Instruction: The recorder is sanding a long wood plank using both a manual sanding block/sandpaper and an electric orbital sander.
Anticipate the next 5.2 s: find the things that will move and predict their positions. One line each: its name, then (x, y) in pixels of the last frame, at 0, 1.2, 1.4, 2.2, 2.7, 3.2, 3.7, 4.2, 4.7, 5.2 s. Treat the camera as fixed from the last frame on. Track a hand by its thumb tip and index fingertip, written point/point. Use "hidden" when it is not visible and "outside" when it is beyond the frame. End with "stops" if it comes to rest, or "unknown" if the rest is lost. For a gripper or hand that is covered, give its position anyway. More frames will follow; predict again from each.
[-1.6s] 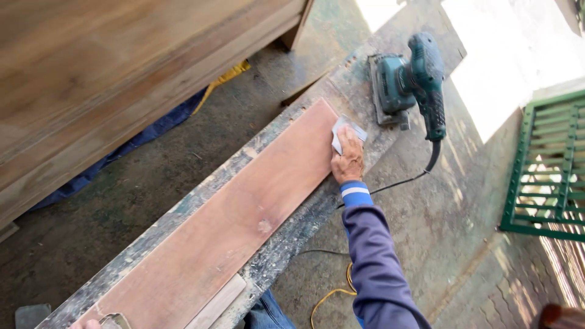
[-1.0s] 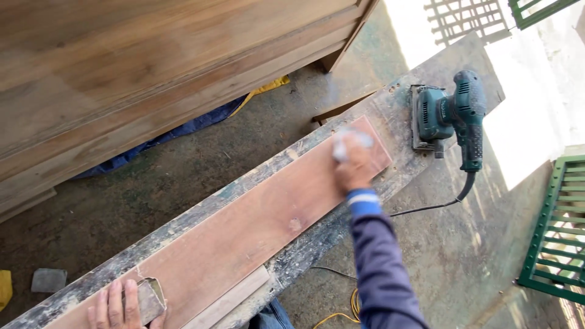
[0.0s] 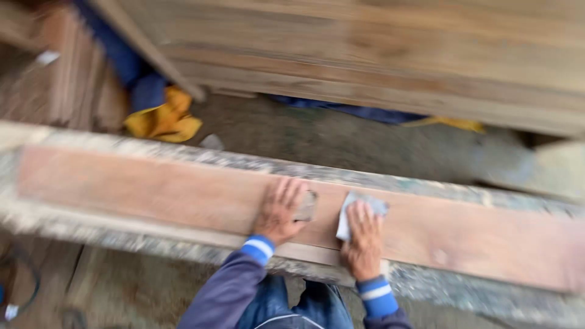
folded white sandpaper: (360, 213) (138, 174) (242, 186) (273, 193) (275, 191) (277, 190) (277, 193) (197, 174) (156, 207) (181, 216)
gray-brown sanding block: (300, 205) (83, 175) (87, 173) (157, 172) (146, 170) (115, 162) (87, 165) (85, 168) (82, 167) (82, 164)
left hand: (306, 222)/(303, 185) (99, 189)/(83, 162) (100, 188)/(85, 160) (166, 188)/(155, 160) (158, 179)/(143, 158) (130, 171)/(121, 153) (106, 173)/(87, 154) (100, 182)/(87, 156) (98, 180)/(86, 156) (96, 178)/(84, 155)
right hand: (354, 238)/(351, 206) (145, 198)/(127, 167) (237, 202)/(234, 176) (261, 205)/(266, 186) (263, 204)/(270, 184) (263, 203)/(271, 183) (266, 206)/(269, 186) (205, 197)/(184, 165) (167, 226)/(150, 194) (179, 238)/(174, 205)

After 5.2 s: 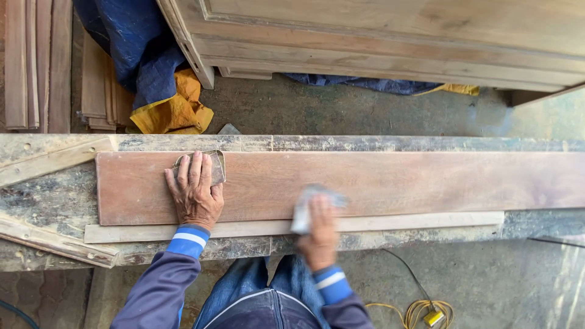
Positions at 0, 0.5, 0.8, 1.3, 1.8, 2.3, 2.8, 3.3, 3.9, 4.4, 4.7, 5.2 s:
folded white sandpaper: (316, 207) (375, 214) (338, 213) (470, 190) (420, 160) (402, 159) (390, 153) (478, 162) stops
gray-brown sanding block: (205, 168) (203, 170) (208, 173) (378, 188) (249, 165) (249, 166) (261, 163) (403, 159) (372, 157) (424, 168) (365, 162) (351, 162)
left hand: (219, 181)/(208, 158) (218, 180)/(206, 157) (223, 186)/(211, 162) (379, 196)/(386, 178) (264, 172)/(247, 154) (265, 171)/(249, 153) (281, 171)/(266, 153) (413, 169)/(412, 149) (377, 159)/(378, 150) (428, 175)/(431, 156) (379, 170)/(370, 148) (362, 173)/(357, 150)
right hand: (313, 229)/(313, 196) (365, 224)/(374, 205) (341, 234)/(329, 207) (455, 201)/(465, 182) (415, 179)/(412, 156) (403, 180)/(395, 156) (391, 171)/(385, 149) (464, 175)/(470, 156) stops

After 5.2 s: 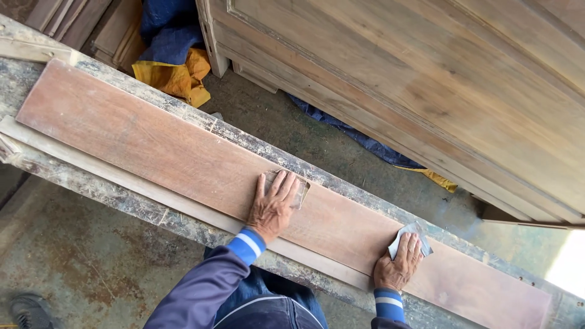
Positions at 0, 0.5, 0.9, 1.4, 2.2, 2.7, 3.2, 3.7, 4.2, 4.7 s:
folded white sandpaper: (410, 241) (410, 240) (413, 240) (310, 220) (249, 183) (237, 165) (235, 172) (244, 174) (392, 240) (413, 256)
gray-brown sanding block: (288, 188) (297, 190) (359, 215) (189, 137) (185, 135) (185, 136) (186, 136) (184, 139) (321, 231) (356, 226)
left hand: (294, 204)/(298, 179) (301, 199)/(315, 183) (359, 225)/(368, 210) (202, 152)/(191, 124) (194, 156)/(189, 124) (194, 157)/(188, 124) (194, 156)/(189, 124) (195, 156)/(189, 127) (318, 241)/(334, 229) (353, 242)/(367, 221)
right hand: (393, 252)/(406, 234) (396, 250)/(408, 232) (397, 250)/(410, 232) (302, 237)/(301, 212) (248, 206)/(234, 178) (245, 189)/(224, 164) (239, 192)/(220, 167) (241, 201)/(234, 169) (377, 246)/(386, 233) (395, 260)/(408, 249)

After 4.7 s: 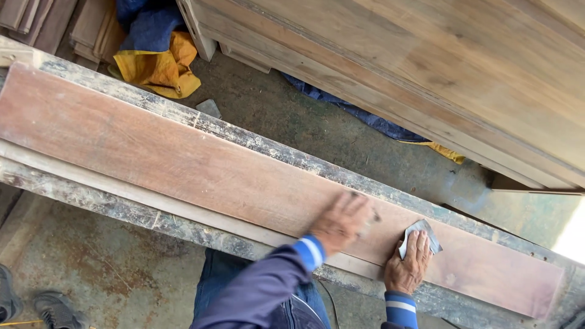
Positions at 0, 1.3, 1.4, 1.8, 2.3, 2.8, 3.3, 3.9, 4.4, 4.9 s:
folded white sandpaper: (420, 239) (221, 182) (238, 181) (126, 115) (249, 164) (274, 170) (202, 169) (245, 189) (169, 174) (306, 186)
gray-brown sanding block: (359, 214) (181, 135) (118, 110) (53, 80) (59, 84) (60, 86) (60, 87) (57, 87) (49, 103) (138, 128)
left hand: (357, 230)/(371, 208) (193, 151)/(185, 119) (135, 127)/(124, 98) (74, 104)/(53, 66) (73, 109)/(58, 69) (74, 111)/(62, 71) (75, 110)/(65, 74) (73, 112)/(66, 81) (61, 128)/(56, 100) (152, 147)/(145, 118)
right hand: (401, 243)/(414, 232) (229, 205)/(203, 179) (245, 208)/(224, 177) (122, 146)/(109, 102) (234, 179)/(248, 153) (260, 184)/(270, 159) (196, 186)/(194, 156) (237, 209)/(243, 179) (172, 196)/(174, 159) (293, 201)/(307, 177)

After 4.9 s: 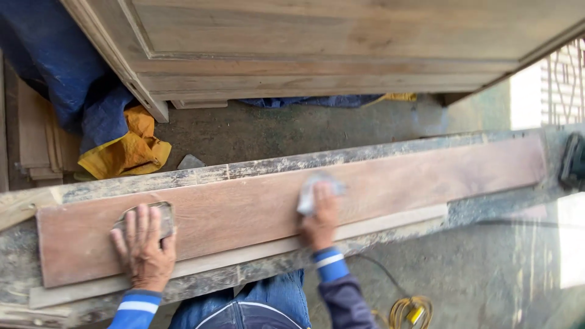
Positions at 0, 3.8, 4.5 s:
folded white sandpaper: (319, 192) (23, 299) (40, 278)
gray-brown sanding block: (152, 220) hidden (204, 278)
right hand: (314, 209)/(317, 184) (66, 295)/(13, 316) (84, 283)/(34, 291)

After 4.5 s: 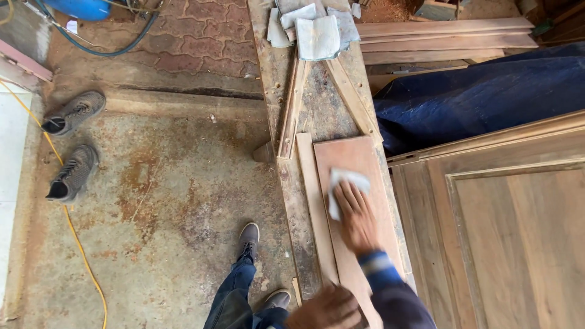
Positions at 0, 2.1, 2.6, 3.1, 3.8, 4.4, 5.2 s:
folded white sandpaper: (347, 191) hidden hidden hidden (360, 152) (365, 179) (344, 206)
gray-brown sanding block: (355, 318) (336, 201) (359, 216) (360, 246) (347, 266) (345, 261) (345, 267)
left hand: (340, 311)/(349, 295) (334, 207)/(336, 183) (350, 217)/(360, 194) (353, 251)/(366, 229) (340, 281)/(353, 255) (338, 281)/(354, 251) (339, 279)/(348, 256)

